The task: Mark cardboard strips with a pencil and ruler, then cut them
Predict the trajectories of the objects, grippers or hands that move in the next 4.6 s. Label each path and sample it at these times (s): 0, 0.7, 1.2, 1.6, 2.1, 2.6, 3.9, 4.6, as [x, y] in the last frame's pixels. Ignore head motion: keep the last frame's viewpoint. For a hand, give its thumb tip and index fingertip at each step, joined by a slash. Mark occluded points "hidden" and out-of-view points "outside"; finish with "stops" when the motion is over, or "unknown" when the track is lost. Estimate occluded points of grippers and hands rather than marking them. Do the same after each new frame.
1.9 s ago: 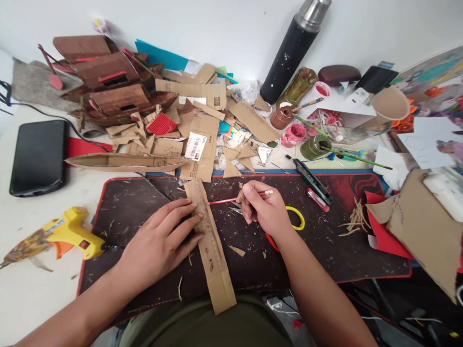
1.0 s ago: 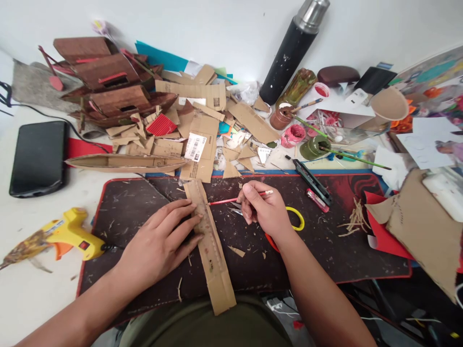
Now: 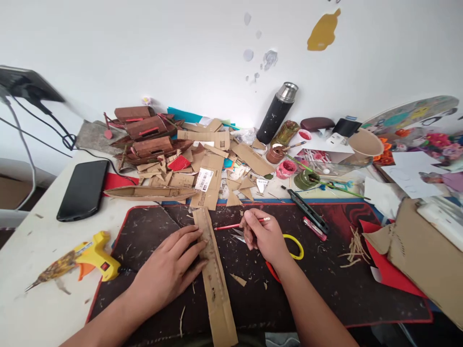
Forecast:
long cardboard strip: [215, 277] [214, 280] [216, 279] [216, 270] [219, 263] [219, 263] [218, 254] [214, 254]
clear plastic ruler: [211, 262] [210, 266] [211, 266] [211, 260] [207, 256] [206, 256] [220, 272] [221, 265]
left hand: [203, 257]/[207, 244] [202, 255]/[206, 245] [211, 287]/[222, 266] [215, 287]/[227, 263] [218, 288]/[222, 262] [207, 282]/[222, 266] [214, 294]/[237, 286] [223, 276]/[233, 256]
right hand: [244, 210]/[243, 228] [248, 211]/[244, 227] [250, 210]/[245, 225] stops

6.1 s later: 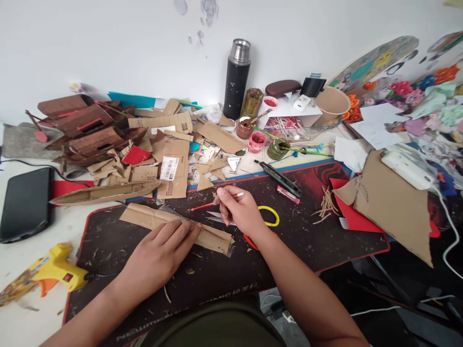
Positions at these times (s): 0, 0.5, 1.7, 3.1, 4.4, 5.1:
long cardboard strip: [176, 227] [175, 227] [175, 228] [174, 218] stops
clear plastic ruler: [195, 229] [207, 236] [224, 244] [229, 221] [231, 221] [233, 222]
red pencil: [216, 202] [215, 203] [216, 199] [225, 185] [231, 186] [240, 175]
scissors with yellow and red handles: [246, 221] [246, 221] [246, 221] [246, 221] [246, 221] [262, 196]
left hand: [181, 242]/[198, 228] [194, 256]/[208, 240] [194, 250]/[209, 235] [199, 236]/[211, 221] stops
right hand: [215, 187]/[215, 204] [213, 189]/[214, 206] [216, 182]/[216, 199] [227, 164]/[228, 184] [234, 165]/[232, 185] [239, 157]/[240, 175]

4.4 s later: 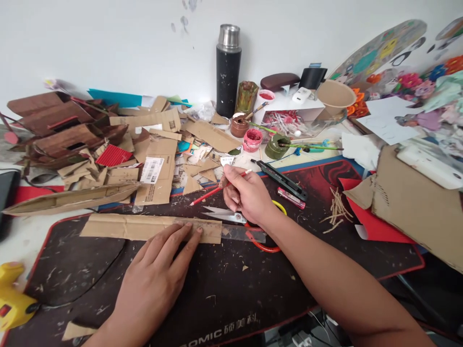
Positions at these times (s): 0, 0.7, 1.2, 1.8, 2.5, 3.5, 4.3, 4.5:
red pencil: [220, 188] [231, 174] [229, 181] [225, 188] [223, 187] hidden [222, 189] [222, 190]
scissors with yellow and red handles: [247, 220] [260, 200] stops
right hand: [222, 162]/[223, 188] [228, 152]/[233, 175] [224, 161]/[229, 185] [219, 167]/[223, 190] [219, 167]/[223, 191] unknown

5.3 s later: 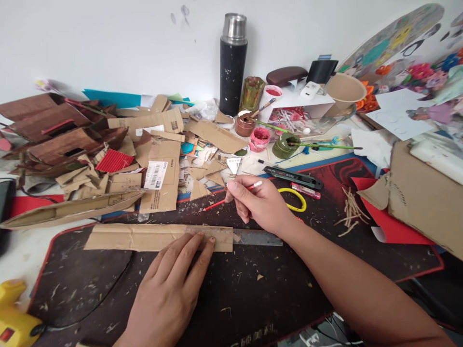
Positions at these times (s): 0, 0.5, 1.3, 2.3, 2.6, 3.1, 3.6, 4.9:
red pencil: [232, 198] [232, 200] [222, 207] [220, 208] stops
left hand: [197, 263]/[213, 241] [197, 265]/[213, 242] [197, 270]/[213, 243] [201, 274]/[214, 245] [201, 272]/[215, 245] [199, 271]/[214, 245] [199, 269]/[215, 245] [196, 264]/[214, 243]
right hand: [223, 180]/[228, 201] [222, 182]/[227, 204] [218, 187]/[222, 210] [213, 191]/[218, 213] [212, 192]/[218, 213] [210, 192]/[215, 214] [210, 190]/[216, 213] [207, 193]/[216, 213]

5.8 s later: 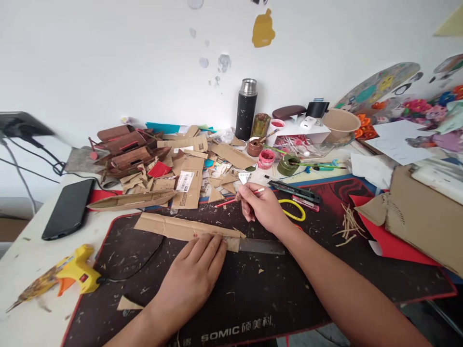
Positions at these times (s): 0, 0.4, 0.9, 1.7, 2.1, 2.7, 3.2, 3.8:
clear plastic ruler: [242, 245] [244, 250] [195, 225] [203, 237] [202, 236] stops
left hand: [216, 259]/[227, 244] [209, 267]/[223, 250] [171, 248]/[186, 233] [172, 255]/[187, 235] [175, 253]/[187, 234] stops

